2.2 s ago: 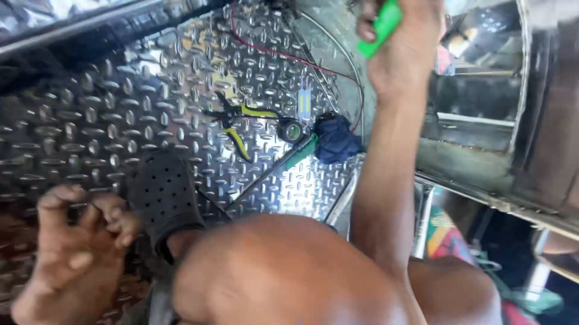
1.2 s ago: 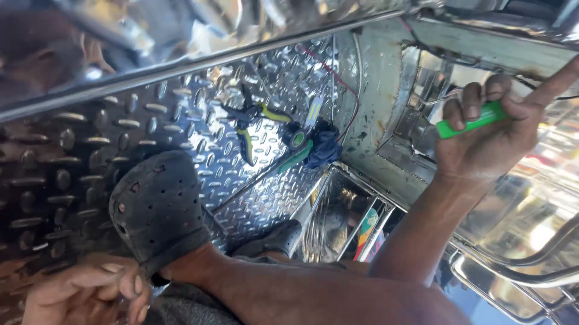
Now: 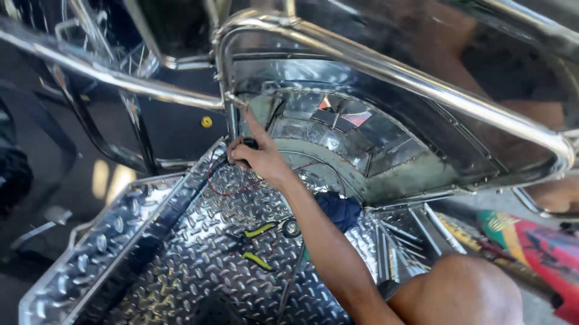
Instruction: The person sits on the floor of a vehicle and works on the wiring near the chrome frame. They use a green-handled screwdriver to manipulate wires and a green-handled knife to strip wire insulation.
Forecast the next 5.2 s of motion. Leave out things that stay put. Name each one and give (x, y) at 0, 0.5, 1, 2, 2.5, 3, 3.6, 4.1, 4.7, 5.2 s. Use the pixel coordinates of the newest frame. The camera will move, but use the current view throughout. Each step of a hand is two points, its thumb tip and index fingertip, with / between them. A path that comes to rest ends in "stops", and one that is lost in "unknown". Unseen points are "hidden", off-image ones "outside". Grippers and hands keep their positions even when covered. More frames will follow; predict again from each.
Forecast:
green lighter: hidden hidden hidden hidden hidden hidden (280, 191) (270, 201) hidden hidden
black wire: (274, 116) (274, 116) (274, 116) (247, 102) (245, 100) (247, 115) (263, 155) (258, 156) (232, 168) (213, 162)
right hand: (233, 152)/(244, 105) (231, 159)/(240, 116) (229, 158)/(238, 110) (228, 157)/(226, 114) (231, 159)/(235, 114) (245, 145)/(247, 108) (265, 157)/(260, 159) (254, 172)/(255, 172) (256, 155)/(253, 147) (234, 150)/(230, 131)

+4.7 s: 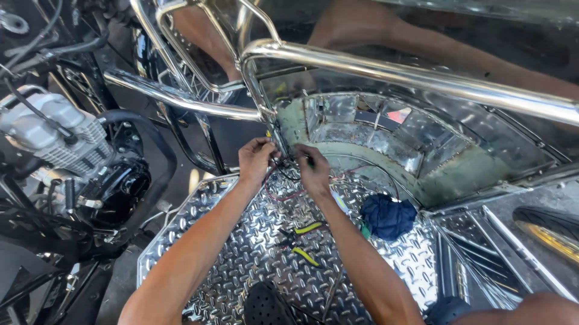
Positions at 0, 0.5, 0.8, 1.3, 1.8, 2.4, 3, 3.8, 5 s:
green lighter: hidden hidden hidden hidden hidden hidden (341, 268) (333, 259) (333, 259)
green-handled utility knife: (365, 232) (365, 232) (365, 232) (365, 232) (365, 232) (365, 232) (365, 232) (365, 232) (299, 165)
black wire: (288, 167) (272, 157) (267, 159) (274, 159) (272, 155) (296, 156) (297, 162) (290, 166) (281, 160)
right hand: (298, 155)/(295, 147) (278, 150)/(275, 133) (275, 151)/(275, 136) (282, 155)/(277, 133) (277, 157)/(274, 131) (311, 168)/(304, 162) (326, 260)/(319, 249) (356, 243)/(350, 236) (300, 170)/(299, 157)

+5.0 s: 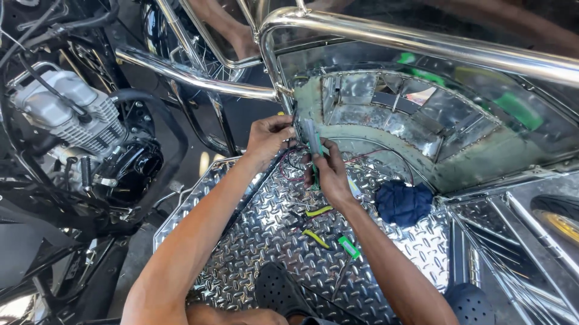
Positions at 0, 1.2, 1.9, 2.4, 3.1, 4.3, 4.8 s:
green-handled utility knife: (315, 150) (305, 142) (322, 137) (321, 136) (314, 141) (312, 136) (311, 136)
black wire: (295, 144) (300, 132) (298, 123) (299, 117) (298, 113) stops
left hand: (294, 129)/(292, 119) (298, 126)/(298, 116) (296, 120)/(291, 103) (299, 118)/(297, 95) (301, 114)/(301, 100) stops
right hand: (316, 154)/(315, 141) (309, 153)/(311, 128) (318, 159)/(332, 122) (313, 149)/(320, 139) (311, 150)/(318, 142) (311, 145)/(314, 134) (309, 145)/(314, 133)

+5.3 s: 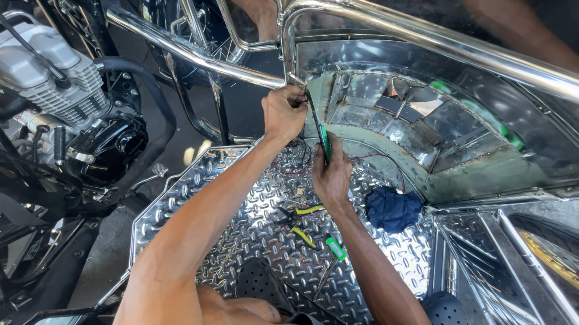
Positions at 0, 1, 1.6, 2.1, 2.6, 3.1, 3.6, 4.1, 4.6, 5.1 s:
green-handled utility knife: (322, 135) (324, 137) (328, 132) (328, 130) (327, 131) (327, 131) (325, 136) (327, 133) (332, 137) (331, 128)
black wire: (303, 101) (309, 119) (311, 103) (311, 100) (310, 99) (310, 99) (309, 112) (309, 106) (313, 119) (312, 113)
left hand: (305, 104)/(305, 93) (310, 111)/(310, 87) (311, 105)/(314, 91) (311, 104)/(315, 91) (311, 103)/(314, 92) (311, 103)/(314, 91) (309, 102)/(311, 92) (311, 106)/(311, 88) (314, 111)/(313, 93) (316, 121)/(314, 95)
right hand: (320, 145)/(324, 133) (319, 147)/(325, 137) (322, 143)/(329, 133) (323, 140)/(328, 129) (323, 140)/(329, 130) (321, 139)/(327, 127) (319, 144)/(325, 134) (318, 142)/(325, 132) (312, 135)/(312, 137) (313, 125)/(313, 137)

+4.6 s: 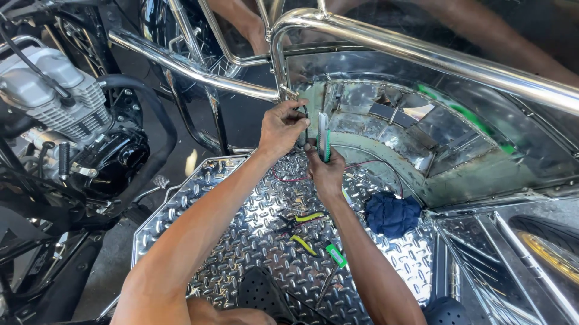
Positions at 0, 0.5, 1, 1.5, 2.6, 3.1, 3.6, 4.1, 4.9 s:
green-handled utility knife: (325, 144) (323, 136) (325, 125) (326, 140) (322, 149) (328, 151) (318, 142) (321, 134) (318, 136)
black wire: (306, 128) (304, 123) (301, 123) (300, 116) (300, 120) (301, 119) (298, 120) stops
left hand: (307, 120)/(305, 103) (309, 129)/(306, 105) (301, 120)/(302, 111) (300, 117)/(303, 110) (299, 115)/(302, 111) (296, 114)/(303, 107) (293, 114)/(299, 109) (297, 112)/(297, 106) (297, 111)/(295, 107)
right hand: (306, 144)/(306, 145) (305, 134)/(306, 145) (319, 146)/(327, 120) (321, 150)/(325, 142) (320, 155)/(323, 145) (326, 158)/(330, 148) (313, 149)/(316, 139) (317, 141)/(320, 129) (313, 142)/(315, 131)

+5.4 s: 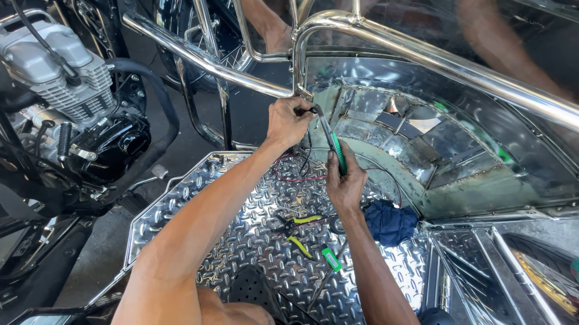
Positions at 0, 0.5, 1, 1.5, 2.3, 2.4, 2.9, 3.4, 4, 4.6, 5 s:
green-handled utility knife: (335, 147) (330, 141) (326, 134) (325, 136) (344, 144) (342, 142) (350, 141) (345, 132) (347, 140) (340, 140) (341, 141)
black wire: (309, 125) (308, 124) (308, 125) (310, 123) (327, 130) (327, 131) (331, 131) (326, 130) (322, 125) (320, 129) (319, 128)
left hand: (311, 114)/(311, 109) (313, 114)/(310, 110) (311, 114)/(309, 110) (311, 112)/(310, 108) (330, 126)/(326, 112) (332, 127)/(324, 110) (336, 135)/(327, 108) (333, 129)/(328, 113) (325, 115)/(323, 107) stops
right hand: (331, 153)/(334, 144) (324, 149)/(329, 138) (320, 142)/(324, 131) (321, 143)/(327, 132) (329, 141)/(339, 141) (325, 141)/(331, 142) (333, 144)/(331, 149) (328, 138)/(329, 142) (339, 173)/(348, 133) (340, 153)/(342, 137) (341, 155)/(344, 139)

